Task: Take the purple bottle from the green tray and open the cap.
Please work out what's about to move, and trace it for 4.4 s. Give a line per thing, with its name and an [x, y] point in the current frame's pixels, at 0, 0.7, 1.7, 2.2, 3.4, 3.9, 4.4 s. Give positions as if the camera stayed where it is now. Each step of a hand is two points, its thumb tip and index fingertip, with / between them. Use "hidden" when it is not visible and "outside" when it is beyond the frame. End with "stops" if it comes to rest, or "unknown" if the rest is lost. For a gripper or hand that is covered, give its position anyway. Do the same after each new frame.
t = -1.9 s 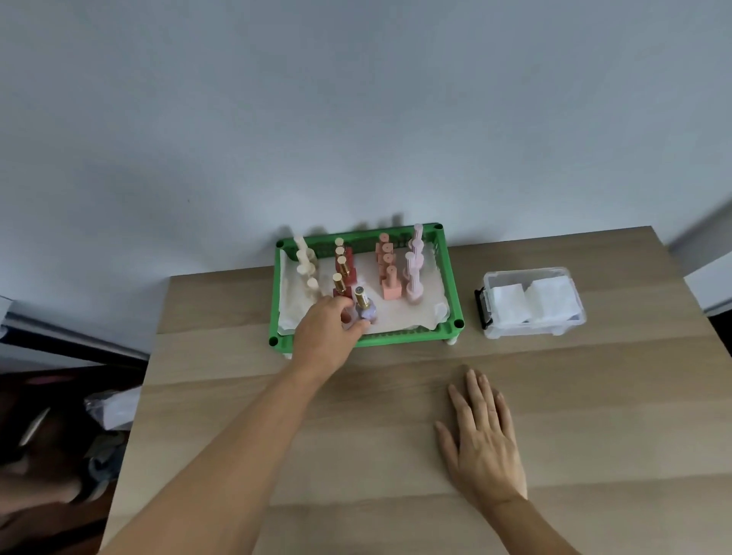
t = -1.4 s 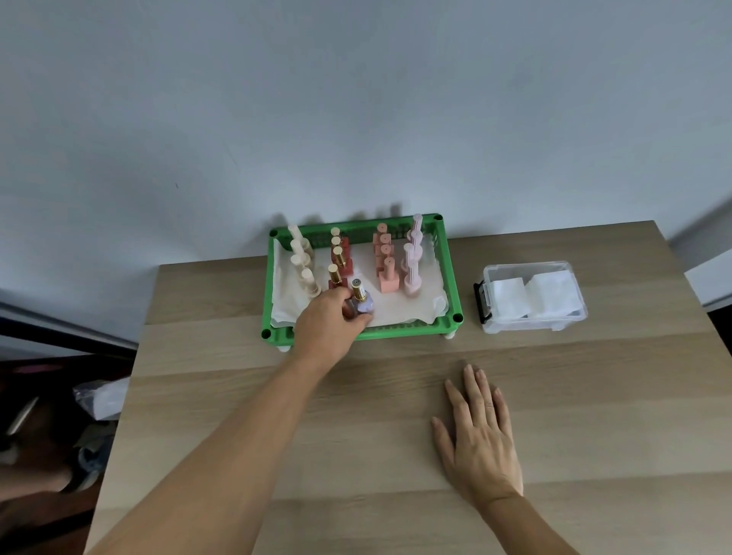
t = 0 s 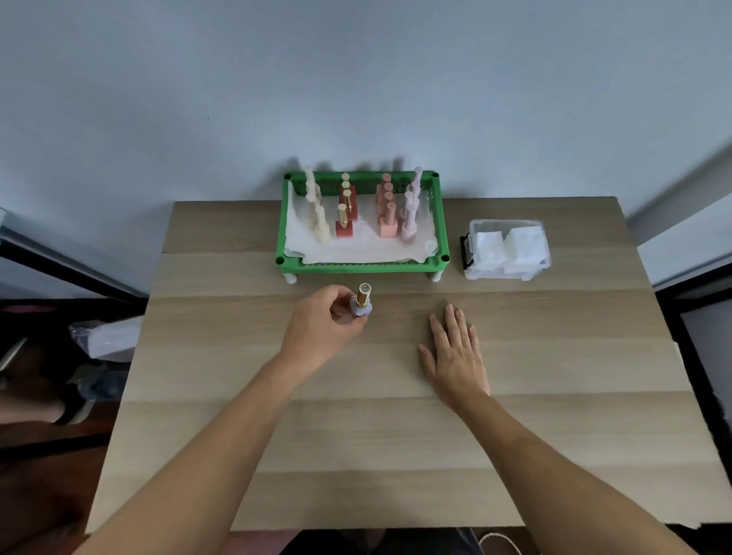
purple nail polish bottle: [360, 308] [350, 348] [385, 336] [408, 338] [415, 325] stops
gold bottle cap with brush: [364, 293] [355, 335] [411, 324] [440, 323] [449, 313] [456, 317] [453, 319]
left hand: [367, 316]/[358, 307] [357, 356]/[347, 351] [389, 350]/[385, 331] [412, 351]/[411, 332] [423, 335]/[415, 311] [424, 337]/[416, 312] [421, 337]/[409, 314]
right hand: [424, 345]/[437, 317] [442, 373]/[437, 370] [420, 325]/[416, 309] [443, 318]/[434, 317] [461, 300]/[451, 294] [464, 302]/[461, 292] [461, 302]/[462, 291]

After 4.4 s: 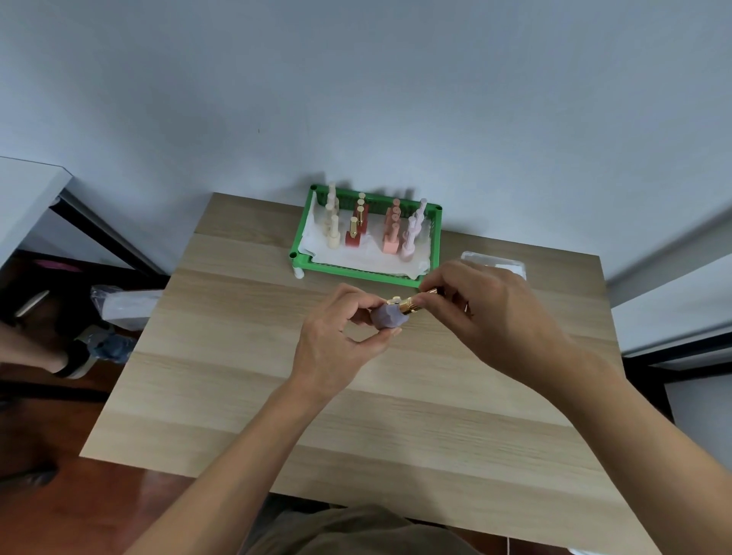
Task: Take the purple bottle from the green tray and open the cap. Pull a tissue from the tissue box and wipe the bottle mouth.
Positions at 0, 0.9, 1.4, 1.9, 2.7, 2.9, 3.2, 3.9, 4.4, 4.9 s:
purple nail polish bottle: [388, 316] [384, 308] [378, 303] [369, 308] [348, 338] stops
gold bottle cap with brush: [409, 304] [424, 294] [436, 285] [412, 298] [384, 338] [385, 339] [388, 342] stops
left hand: [392, 328]/[385, 306] [384, 317]/[369, 301] [380, 316]/[367, 300] [373, 322]/[362, 303] [345, 351]/[343, 331] [343, 351]/[342, 331] [340, 352]/[341, 331] [342, 352]/[344, 333] [343, 351]/[345, 333] [320, 342]/[329, 327]
right hand: [418, 295]/[424, 290] [424, 299]/[414, 277] [449, 291]/[435, 281] [420, 311]/[411, 297] [384, 347]/[385, 340] [385, 346]/[385, 339] [389, 351]/[388, 343] [391, 353]/[392, 344] [411, 356]/[409, 349] [431, 345]/[429, 341]

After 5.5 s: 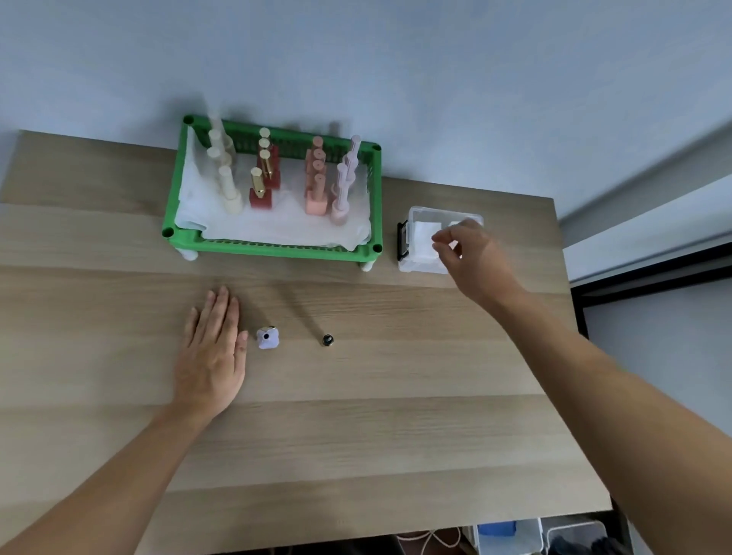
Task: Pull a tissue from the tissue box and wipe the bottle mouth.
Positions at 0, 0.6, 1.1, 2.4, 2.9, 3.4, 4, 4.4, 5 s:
small white tissue: hidden hidden hidden [429, 242] [432, 237] [429, 240] [401, 330] [375, 349] [365, 352]
left hand: [239, 333]/[227, 307] [238, 331]/[225, 304] [238, 331]/[225, 303] [240, 332]/[225, 302] [240, 331]/[226, 302] [239, 331]/[226, 303] [235, 333]/[229, 307] [237, 356]/[238, 326] [268, 355]/[257, 333]
right hand: [440, 242]/[436, 242] [434, 224]/[430, 218] [435, 226]/[436, 227] [429, 246]/[429, 242] [431, 234]/[432, 229] [432, 245]/[424, 229] [405, 325]/[395, 317] [381, 343]/[370, 340] [374, 347]/[361, 345]

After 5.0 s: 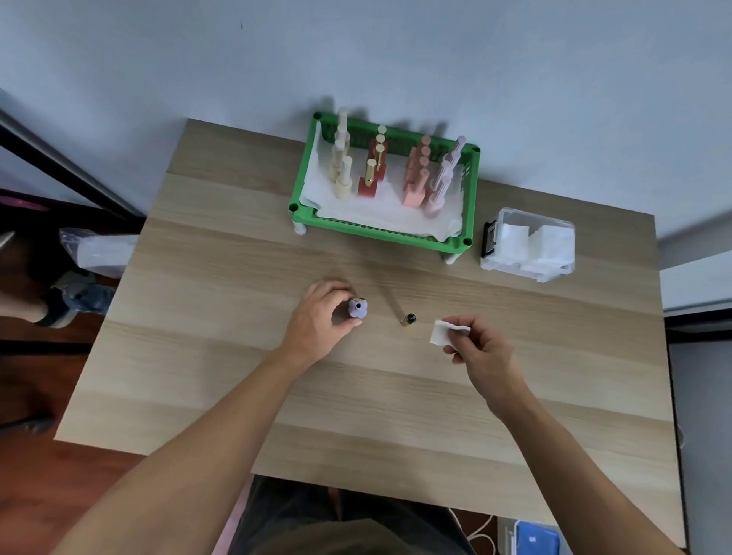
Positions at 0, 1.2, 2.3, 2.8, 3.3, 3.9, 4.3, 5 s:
purple nail polish bottle: [358, 308] [417, 303] [432, 301] [347, 328] [344, 315] [318, 361] [300, 358] [301, 311]
small white tissue: [447, 333] [491, 309] [462, 313] [388, 336] [464, 322] [434, 304] [362, 346] [428, 322]
left hand: [355, 324]/[348, 304] [415, 325]/[417, 292] [435, 325]/[414, 289] [353, 355]/[340, 317] [352, 353]/[331, 302] [326, 411]/[323, 332] [305, 411]/[322, 324] [300, 328]/[288, 273]
right hand: [455, 331]/[444, 326] [511, 304]/[496, 295] [491, 322]/[483, 313] [441, 345]/[413, 329] [521, 335]/[508, 318] [473, 322]/[443, 299] [408, 345]/[377, 331] [471, 338]/[471, 311]

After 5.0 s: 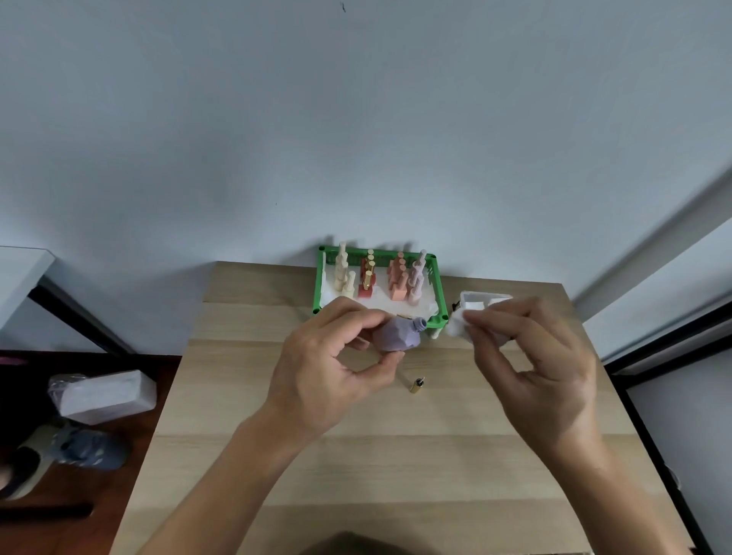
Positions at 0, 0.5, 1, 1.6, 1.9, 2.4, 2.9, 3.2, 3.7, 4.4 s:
purple nail polish bottle: [398, 334] [392, 342] [394, 341] [406, 355] [404, 356] [396, 346] [394, 339] [394, 337] [389, 342] [390, 347]
small white tissue: [459, 324] [415, 343] [411, 332] [442, 335] [418, 341] [411, 340] [410, 334] [411, 327] [404, 339] [405, 339]
left hand: [393, 348]/[386, 319] [392, 347]/[388, 326] [391, 343]/[386, 328] [399, 365]/[388, 341] [401, 367]/[385, 345] [410, 369]/[393, 322] [407, 355]/[397, 326] [403, 349]/[388, 322] [405, 359]/[391, 326] [401, 362]/[386, 329]
right hand: [478, 325]/[475, 314] [431, 338]/[424, 328] [431, 322]/[429, 324] [449, 333]/[446, 327] [429, 343]/[420, 335] [423, 342]/[413, 334] [417, 336]/[414, 331] [414, 320]/[414, 320] [410, 342]/[408, 339] [412, 337]/[414, 341]

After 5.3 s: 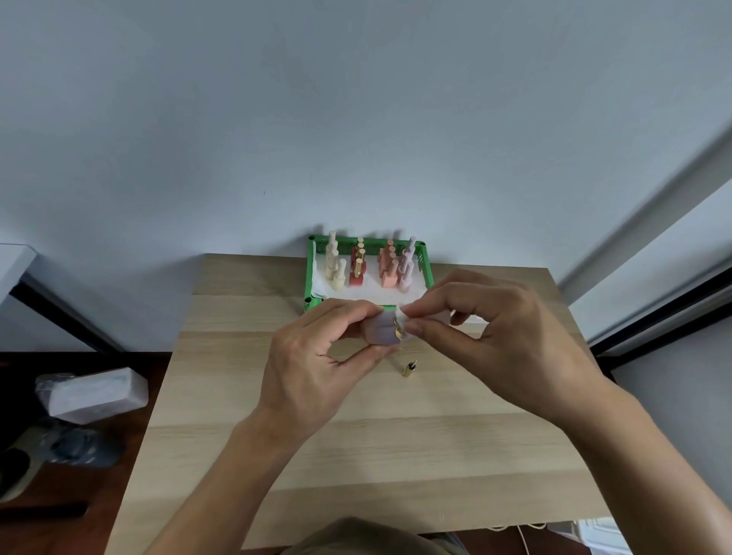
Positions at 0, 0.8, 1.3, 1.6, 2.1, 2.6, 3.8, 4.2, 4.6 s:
purple nail polish bottle: [382, 328] [390, 335] [389, 325] [391, 322] [389, 312] [392, 307] [403, 313] [415, 344] [418, 322]
small white tissue: [403, 319] [411, 329] [422, 321] [440, 300] [428, 312] [422, 312] [434, 309] [442, 332] [448, 317]
left hand: [391, 341]/[373, 310] [397, 354]/[387, 317] [384, 331]/[369, 301] [381, 334]/[365, 299] [391, 330]/[371, 297] [394, 327]/[377, 294] [411, 335]/[396, 300] [416, 368]/[418, 334] [424, 335]/[406, 307]
right hand: [413, 323]/[406, 318] [424, 334]/[420, 331] [417, 311]/[419, 317] [438, 297]/[431, 295] [439, 301]/[429, 297] [431, 310]/[422, 287] [431, 309]/[430, 298] [443, 342]/[435, 323] [445, 317]/[455, 318]

